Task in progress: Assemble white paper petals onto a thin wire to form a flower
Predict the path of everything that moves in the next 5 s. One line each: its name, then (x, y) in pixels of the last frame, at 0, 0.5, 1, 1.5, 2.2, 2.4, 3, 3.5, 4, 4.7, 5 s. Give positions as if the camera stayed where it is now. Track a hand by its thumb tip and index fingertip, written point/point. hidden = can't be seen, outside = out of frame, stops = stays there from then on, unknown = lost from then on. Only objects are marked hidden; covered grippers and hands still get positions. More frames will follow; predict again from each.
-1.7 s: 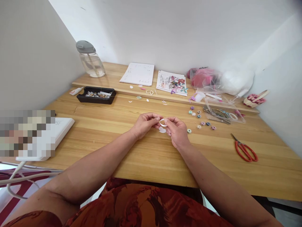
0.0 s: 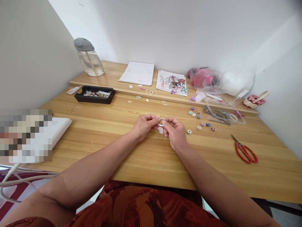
left hand: (162, 119)/(160, 121) (163, 120)/(161, 121) (162, 119)/(160, 121) (161, 117)/(157, 120) (163, 125)/(160, 126) (164, 123)/(160, 125) (162, 121)/(158, 123) (163, 121)/(160, 123) (162, 118)/(158, 119) (164, 126)/(161, 127) (163, 120)/(160, 122)
right hand: (162, 121)/(165, 122) (164, 119)/(167, 122) (163, 120)/(166, 122) (160, 125)/(160, 126) (166, 121)/(165, 121) (164, 120)/(165, 122) (164, 124)/(162, 125) (163, 121)/(165, 122) (162, 125)/(160, 126) (165, 121)/(165, 122) (162, 123)/(163, 125)

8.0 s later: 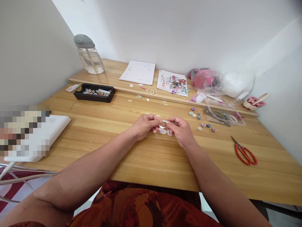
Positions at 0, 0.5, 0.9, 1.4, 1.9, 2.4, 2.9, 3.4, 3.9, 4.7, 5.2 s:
thin wire with white paper petals: (163, 124) (161, 124) (164, 127) (160, 123) (164, 126) (161, 123) (164, 127) (163, 120) (168, 117) (166, 122) (166, 120)
left hand: (165, 122)/(161, 124) (163, 122)/(159, 124) (165, 124)/(161, 126) (162, 120)/(158, 121) (165, 124)/(162, 125) (162, 120)/(158, 121) (165, 125)/(162, 127) (165, 116)/(161, 119) (171, 113)/(165, 115) (167, 121)/(163, 123) (167, 117)/(163, 119)
right hand: (165, 121)/(167, 123) (165, 126)/(163, 126) (166, 121)/(167, 122) (162, 127)/(161, 128) (166, 121)/(166, 123) (162, 126)/(162, 128) (166, 121)/(167, 124) (165, 123)/(162, 123) (171, 122)/(165, 121) (170, 119)/(169, 122) (167, 118)/(168, 120)

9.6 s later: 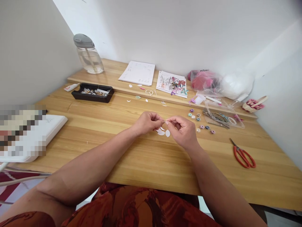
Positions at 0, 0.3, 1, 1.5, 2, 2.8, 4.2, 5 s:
left hand: (166, 122)/(162, 123) (168, 123)/(164, 124) (167, 124)/(163, 125) (165, 116)/(161, 119) (167, 124)/(163, 125) (164, 122)/(161, 124) (168, 123)/(165, 125) (169, 124)/(164, 125)

